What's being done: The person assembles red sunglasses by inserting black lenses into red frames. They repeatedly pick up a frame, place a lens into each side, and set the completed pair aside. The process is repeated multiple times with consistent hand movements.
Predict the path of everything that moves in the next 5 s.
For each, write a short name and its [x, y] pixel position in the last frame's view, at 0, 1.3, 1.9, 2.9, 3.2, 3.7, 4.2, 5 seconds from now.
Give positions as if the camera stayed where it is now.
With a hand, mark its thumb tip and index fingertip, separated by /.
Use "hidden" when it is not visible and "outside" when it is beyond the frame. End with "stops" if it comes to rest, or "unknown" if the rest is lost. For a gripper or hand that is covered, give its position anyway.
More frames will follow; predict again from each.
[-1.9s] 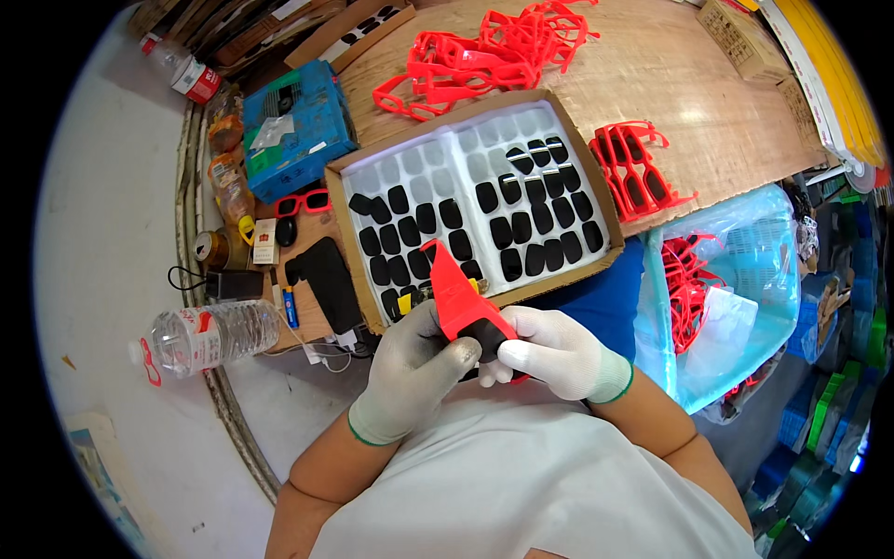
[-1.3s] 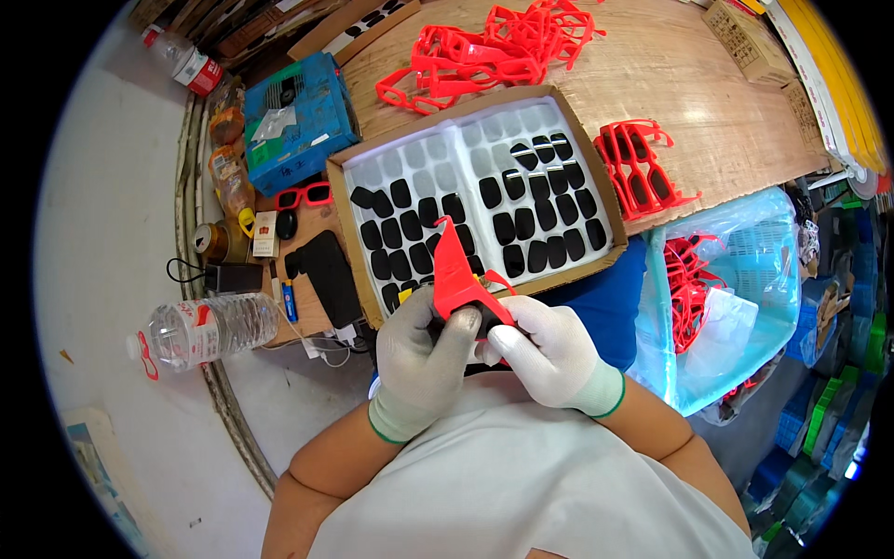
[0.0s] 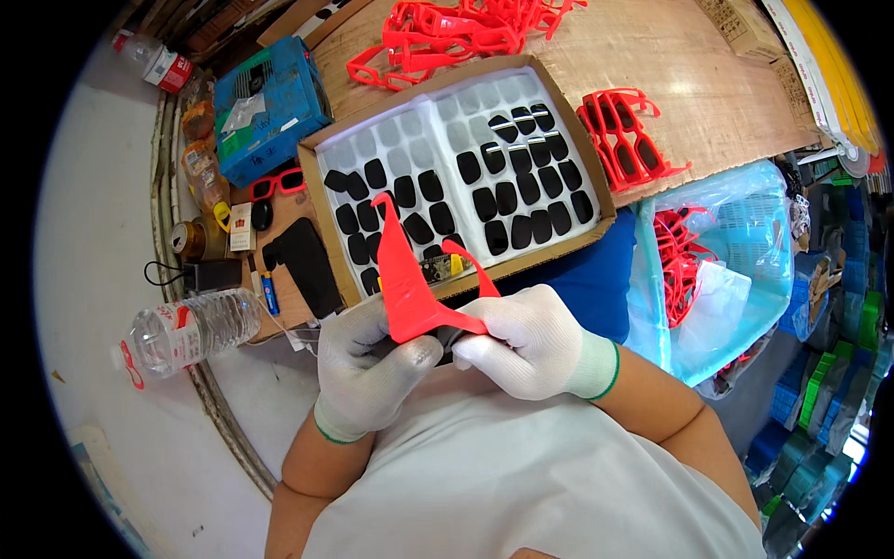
red sunglasses frame: [430, 310] [435, 284] [449, 292] [454, 266] [457, 273] [470, 273] [446, 278] [419, 271]
black lens: [444, 337] [437, 300] [447, 300] [433, 212] [427, 217] [416, 227] [403, 238] [419, 284]
left hand: [427, 342]/[445, 323] [427, 303]/[426, 290] [425, 310]/[436, 292] [444, 312]/[458, 303] [449, 308]/[448, 294] [450, 304]/[449, 283] [392, 274]/[397, 248] [421, 303]/[430, 276]
right hand: [465, 349]/[458, 340] [446, 318]/[477, 328] [470, 331]/[458, 310] [498, 293]/[482, 257] [476, 298]/[477, 290] [470, 294]/[466, 277] [481, 301]/[433, 270] [451, 300]/[441, 284]

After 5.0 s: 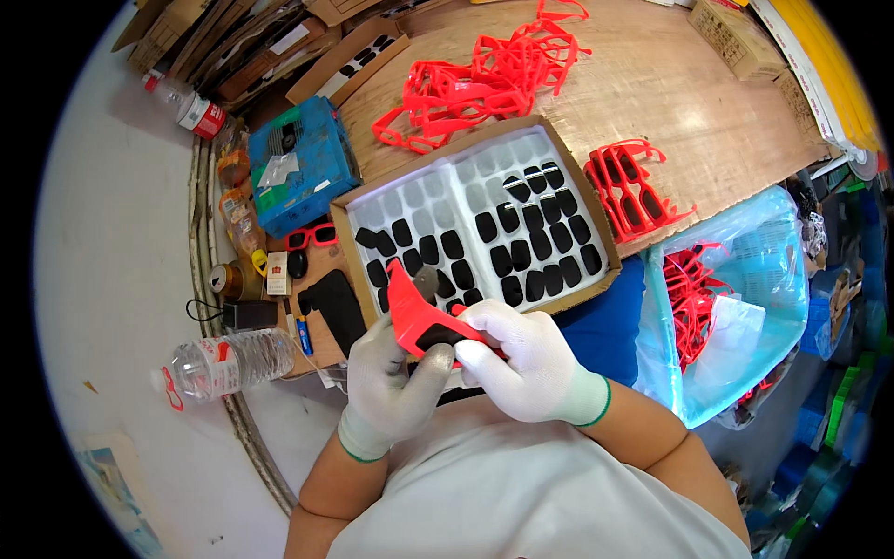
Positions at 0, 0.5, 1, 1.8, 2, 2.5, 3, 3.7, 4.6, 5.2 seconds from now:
red sunglasses frame: [440, 327] [520, 265] [646, 191] [640, 189] stops
red sunglasses frame: [402, 136] [402, 136] [387, 148] [353, 123] [360, 159] [483, 307] [455, 308] [471, 348] [446, 352] [447, 340]
black lens: [440, 338] [509, 269] [639, 169] [633, 169] stops
black lens: [517, 189] [517, 189] [517, 189] [517, 189] [517, 189] [513, 211] [471, 327] [481, 375] [449, 361] [452, 357]
left hand: [441, 354]/[449, 332] [504, 280]/[499, 245] [381, 168]/[378, 165] [346, 105]/[352, 106] [374, 170]/[378, 163] [467, 340]/[475, 316] [453, 349]/[460, 323] [462, 397]/[470, 373] [429, 380]/[444, 368] [438, 377]/[440, 357]
right hand: [465, 353]/[458, 339] [559, 298]/[535, 258] [647, 174]/[652, 185] [645, 162]/[650, 155] [532, 189]/[533, 182] [521, 219]/[519, 211] [486, 333]/[483, 310] [495, 364]/[473, 362] [468, 359]/[449, 357] [465, 352]/[454, 352]

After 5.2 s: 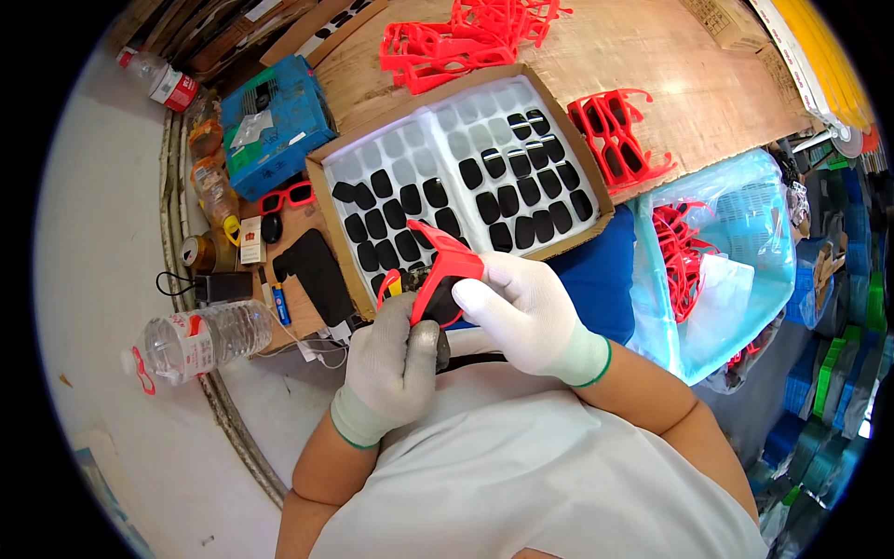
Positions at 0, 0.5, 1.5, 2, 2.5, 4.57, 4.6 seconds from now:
red sunglasses frame: [437, 282] [456, 286] [436, 278] [446, 290] [442, 283] [499, 189] [501, 186]
black lens: [444, 300] [463, 303] [442, 293] [450, 305] [447, 302] [523, 223] [524, 222]
left hand: [429, 326]/[430, 304] [443, 327]/[455, 307] [419, 315]/[430, 307] [462, 333]/[439, 291] [440, 329]/[429, 286] [376, 193]/[356, 184] [377, 197]/[356, 188]
right hand: [460, 290]/[445, 295] [481, 289]/[459, 299] [466, 293]/[437, 280] [467, 304]/[462, 311] [455, 302]/[456, 305] [546, 242]/[515, 231] [548, 241]/[514, 225]

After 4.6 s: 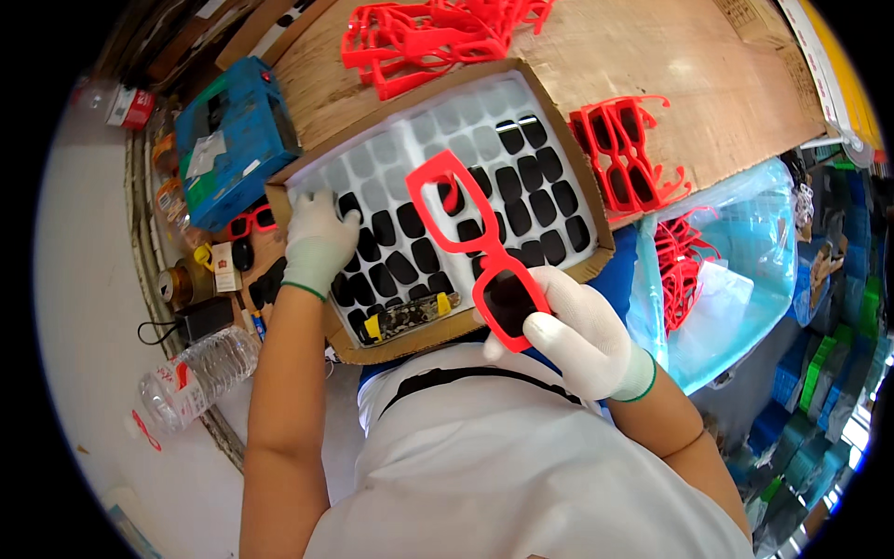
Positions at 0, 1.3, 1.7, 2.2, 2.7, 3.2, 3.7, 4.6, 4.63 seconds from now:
red sunglasses frame: [483, 249] [435, 357] [420, 360] [419, 355] [423, 349] [417, 376] [408, 388] [412, 356] [412, 356]
black lens: [508, 302] [459, 438] hidden hidden hidden hidden hidden hidden hidden
black lens: hidden [407, 427] [419, 416] [421, 408] [429, 395] [433, 417] [426, 430] [412, 378] [412, 378]
left hand: [352, 212]/[329, 200] [392, 406]/[405, 363] [410, 401]/[428, 378] [411, 392]/[424, 367] [423, 380]/[434, 359] [422, 424]/[437, 410] [413, 436]/[422, 424] [406, 381]/[405, 368] [405, 381]/[404, 368]
right hand: [534, 327]/[497, 296] [455, 407]/[437, 394] [456, 402]/[437, 396] [461, 400]/[434, 400] [460, 392]/[436, 380] [455, 409]/[452, 407] [446, 424]/[444, 423] [435, 394]/[441, 396] [435, 394]/[439, 394]

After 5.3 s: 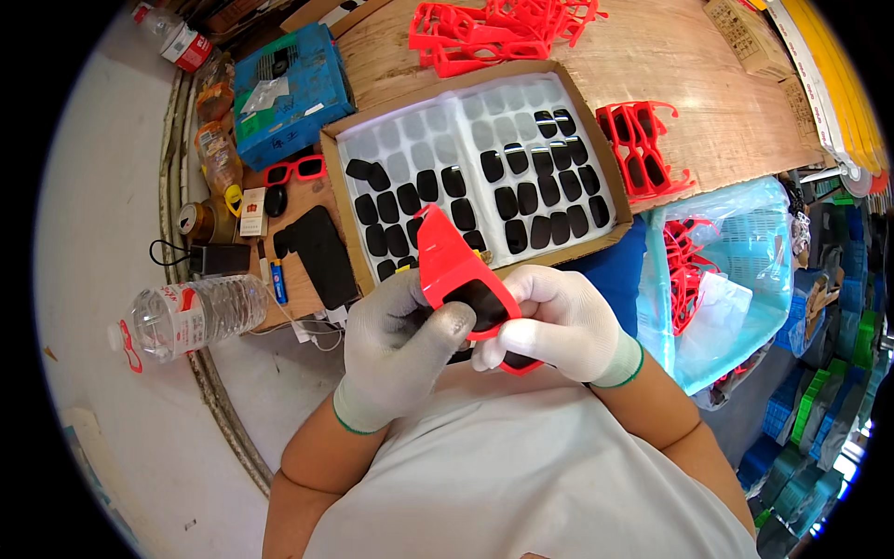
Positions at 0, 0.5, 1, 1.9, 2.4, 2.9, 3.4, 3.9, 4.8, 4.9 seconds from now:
red sunglasses frame: [475, 293] [522, 251] [477, 297] [672, 150] stops
red sunglasses frame: hidden hidden hidden [414, 38] outside [400, 179] [508, 232] [515, 264] [514, 277] [513, 278]
black lens: [520, 359] [515, 298] [606, 232] [682, 170] stops
black lens: [476, 305] [491, 210] [582, 167] [663, 133] stops
black lens: [545, 124] [545, 124] [545, 124] [545, 124] [545, 124] [539, 138] [535, 239] [525, 291] [514, 304] [513, 304]
left hand: [456, 312]/[470, 296] [466, 301]/[459, 255] [498, 283]/[498, 255] [402, 21]/[399, 45] [383, 10]/outside [388, 227]/[391, 186] [496, 278]/[509, 266] [502, 318]/[517, 297] [483, 332]/[496, 309] [485, 329]/[498, 311]
right hand: [508, 336]/[485, 320] [518, 282]/[493, 284] [471, 297]/[446, 282] [687, 172]/[684, 152] [571, 146]/[564, 125] [548, 146]/[545, 136] [546, 252]/[548, 221] [548, 272]/[514, 282] [537, 282]/[499, 289] [529, 282]/[497, 289]

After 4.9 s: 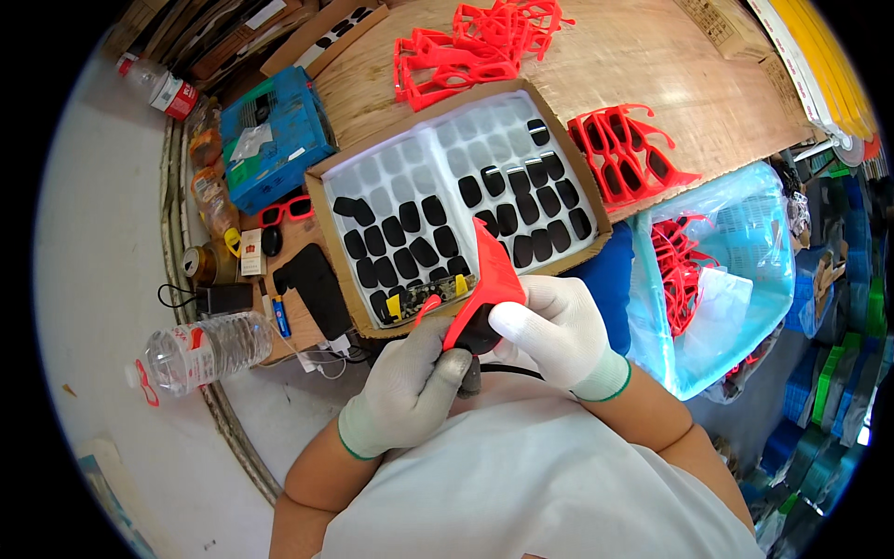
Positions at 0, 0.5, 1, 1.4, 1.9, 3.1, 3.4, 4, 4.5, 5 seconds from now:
red sunglasses frame: [482, 305] [486, 321] [472, 307] [474, 304] [476, 299] [452, 319] [446, 285] [517, 258] [481, 307] [449, 320]
black lens: [481, 330] [483, 352] [473, 327] [475, 331] [475, 325] [466, 329] [483, 301] [520, 297] [500, 359] [489, 395]
black lens: [345, 207] [345, 207] [345, 207] [345, 207] [345, 207] [345, 207] [357, 220] [394, 262] [456, 326] [453, 354]
left hand: [459, 353]/[473, 335] [457, 370]/[469, 356] [448, 349]/[465, 343] [458, 353]/[464, 340] [455, 349]/[465, 317] [450, 352]/[443, 326] [348, 220]/[349, 202] [369, 269]/[378, 238] [445, 350]/[464, 331] [435, 371]/[465, 338]
right hand: [493, 308]/[468, 316] [508, 347]/[478, 345] [493, 320]/[470, 326] [495, 321]/[470, 324] [498, 310]/[474, 320] [483, 324]/[521, 228] [507, 315]/[494, 318] [524, 310]/[495, 235] [498, 354]/[468, 308] [477, 374]/[465, 371]

